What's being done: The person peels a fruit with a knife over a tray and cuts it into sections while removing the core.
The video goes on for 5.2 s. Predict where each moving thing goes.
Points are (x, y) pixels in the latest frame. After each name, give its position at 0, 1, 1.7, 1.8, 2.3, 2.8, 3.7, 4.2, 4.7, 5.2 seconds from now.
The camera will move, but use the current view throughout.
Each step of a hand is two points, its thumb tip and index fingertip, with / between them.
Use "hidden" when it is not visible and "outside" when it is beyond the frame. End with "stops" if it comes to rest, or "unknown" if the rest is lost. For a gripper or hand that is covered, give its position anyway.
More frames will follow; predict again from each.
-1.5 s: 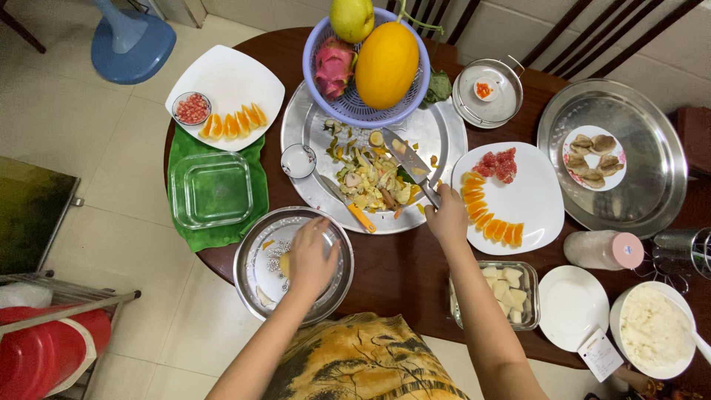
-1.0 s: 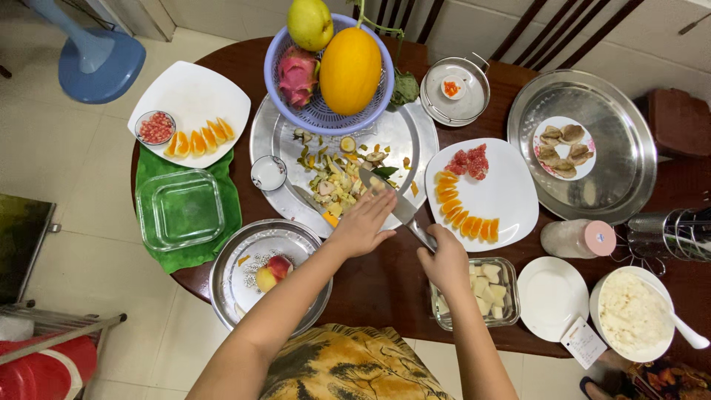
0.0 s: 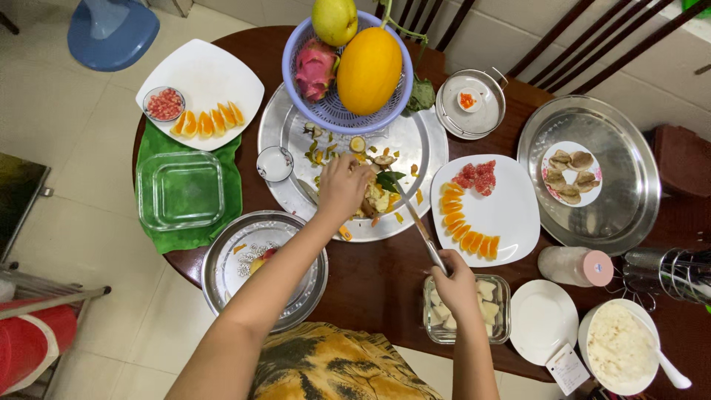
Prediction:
large steel kitchen knife: (421, 227) (249, 271) (235, 269) (232, 265) (239, 259) (242, 261) (246, 264) (252, 267) (264, 262) (268, 274)
yellow-skinned peach half: (257, 266) (225, 270) (224, 265) (222, 264) (224, 260) (227, 265) (228, 263) (229, 264) (217, 273) (194, 278)
red-skinned peach half: (269, 256) (216, 273) (158, 264) stops
left hand: (368, 177)/(366, 166) (238, 276)/(222, 262) (236, 273)/(225, 262) (236, 273)/(223, 262) (235, 269)/(223, 259) (242, 275)/(226, 261) (243, 274)/(225, 254) (238, 268)/(225, 252) (233, 296)/(211, 255) (216, 296)/(191, 253)
right hand: (434, 266)/(438, 253) (270, 295)/(277, 291) (255, 289)/(272, 294) (255, 286)/(272, 292) (259, 281)/(275, 285) (262, 283)/(276, 284) (265, 288)/(281, 292) (269, 289)/(279, 292) (290, 289)/(298, 293) (289, 300)/(297, 297)

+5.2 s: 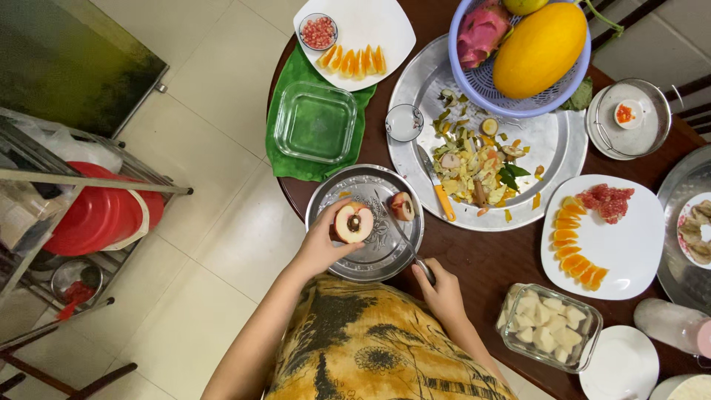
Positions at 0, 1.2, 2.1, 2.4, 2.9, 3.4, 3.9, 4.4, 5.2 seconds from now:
large steel kitchen knife: (404, 238) (534, 190) (528, 191) (533, 190) (538, 200) (538, 196) (510, 226) (467, 237) (519, 231)
yellow-skinned peach half: (352, 222) (362, 219) (377, 223) (366, 220) (363, 222) (369, 215) (371, 209) (371, 213) (364, 211)
left hand: (362, 245)/(348, 198) (379, 252)/(364, 197) (399, 254)/(382, 199) (387, 246)/(367, 204) (385, 244)/(363, 211) (380, 237)/(370, 201) (381, 223)/(378, 201) (365, 232)/(380, 213) (438, 192)/(438, 183)
right hand: (415, 268)/(420, 268) (520, 215)/(531, 220) (505, 226)/(521, 217) (517, 226)/(530, 218) (463, 215)/(473, 208) (527, 222)/(545, 219) (500, 261)/(500, 261) (469, 268)/(483, 259) (508, 266)/(522, 262)

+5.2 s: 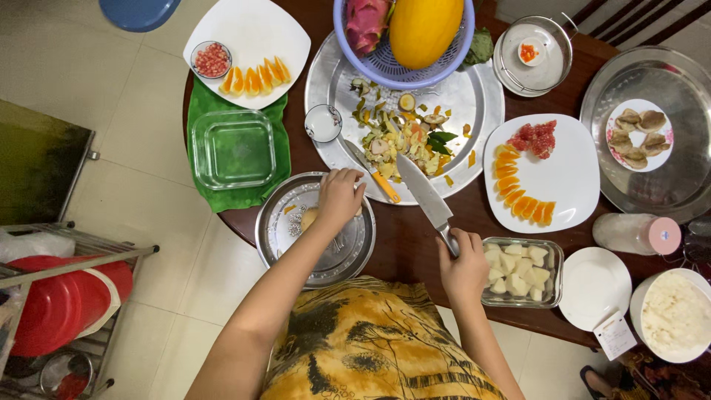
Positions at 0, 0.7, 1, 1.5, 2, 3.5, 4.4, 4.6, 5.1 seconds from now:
large steel kitchen knife: (433, 206) (453, 170) (448, 158) (444, 153) (445, 144) (439, 148) (456, 155) (456, 161) (453, 163)
left hand: (364, 185)/(361, 176) (385, 142)/(379, 134) (379, 139)/(377, 130) (384, 131)/(384, 128) (376, 140)/(377, 134) (423, 168)/(426, 146) (380, 152)/(379, 143) (392, 160)/(388, 146) (417, 149)/(410, 145)
right hand: (440, 239)/(452, 232) (457, 209)/(468, 203) (454, 195)/(465, 187) (451, 188)/(461, 181) (453, 180)/(463, 172) (448, 184)/(455, 175) (460, 193)/(471, 188) (460, 200)/(472, 195) (458, 201)/(468, 195)

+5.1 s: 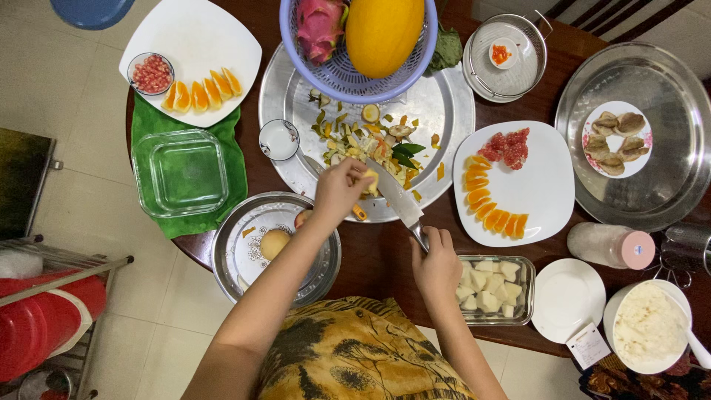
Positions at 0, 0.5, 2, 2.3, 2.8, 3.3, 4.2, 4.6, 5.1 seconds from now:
large steel kitchen knife: (402, 206) (397, 205) (398, 223) (420, 217) (322, 263) (278, 271) (276, 265) (271, 259) (279, 255)
pale yellow fruit peel scrap: (370, 180) (390, 196) hidden hidden hidden hidden hidden hidden hidden
left hand: (371, 182)/(364, 177) (388, 193)/(379, 196) (378, 161)/(368, 156) (332, 173)/(328, 151) (271, 278)/(251, 257) (262, 274)/(250, 260) (259, 266)/(250, 254) stops
right hand: (413, 239)/(425, 232) (409, 236)/(418, 225) (414, 256)/(424, 248) (427, 255)/(428, 260) (338, 292)/(343, 285) (294, 295)/(303, 291) (288, 294)/(303, 296) (286, 287)/(302, 287) (290, 279)/(304, 277)

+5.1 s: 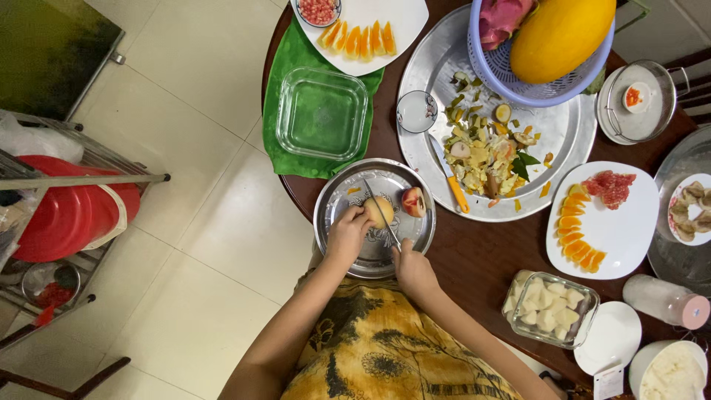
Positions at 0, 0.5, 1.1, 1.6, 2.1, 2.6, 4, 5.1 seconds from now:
large steel kitchen knife: (386, 223) (387, 223) (398, 229) (472, 245) (480, 256) (409, 248) (372, 237) (464, 242)
yellow-skinned peach half: (378, 211) (376, 209) (379, 211) (382, 205) (384, 198) stops
red-skinned peach half: (413, 202) (413, 202) (413, 202) (415, 204) (391, 224) (360, 219) (365, 217) (370, 225)
left hand: (373, 223)/(368, 213) (381, 225)/(367, 213) (384, 228)/(369, 218) (416, 230)/(410, 194) (407, 247)/(395, 210) (368, 223)/(339, 211) (358, 231)/(354, 220) (369, 238)/(363, 229)
right hand: (393, 250)/(405, 251) (393, 246)/(402, 246) (403, 245)/(413, 246) (462, 270)/(466, 281) (467, 282)/(470, 295) (414, 267)/(423, 274) (384, 256)/(396, 260) (454, 262)/(460, 265)

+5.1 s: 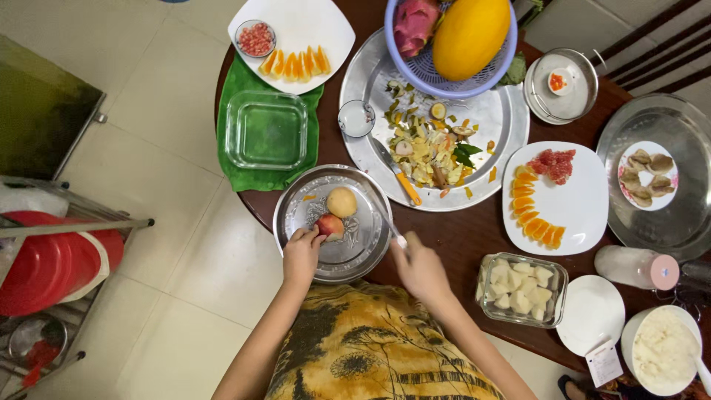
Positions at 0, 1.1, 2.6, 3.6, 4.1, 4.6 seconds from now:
large steel kitchen knife: (388, 219) (475, 177) stops
red-skinned peach half: (330, 227) (338, 235) (360, 235) (352, 239) (345, 240) (341, 223)
left hand: (322, 236)/(317, 228) (342, 244)/(324, 229) (363, 255)/(354, 218) (342, 224)/(344, 222) (333, 225)/(336, 223) (322, 210)/(328, 202)
right hand: (395, 244)/(404, 247) (349, 256)/(341, 219) (361, 255)/(364, 220) (345, 258)/(349, 222) (340, 257)/(340, 221) (335, 241)/(334, 203)

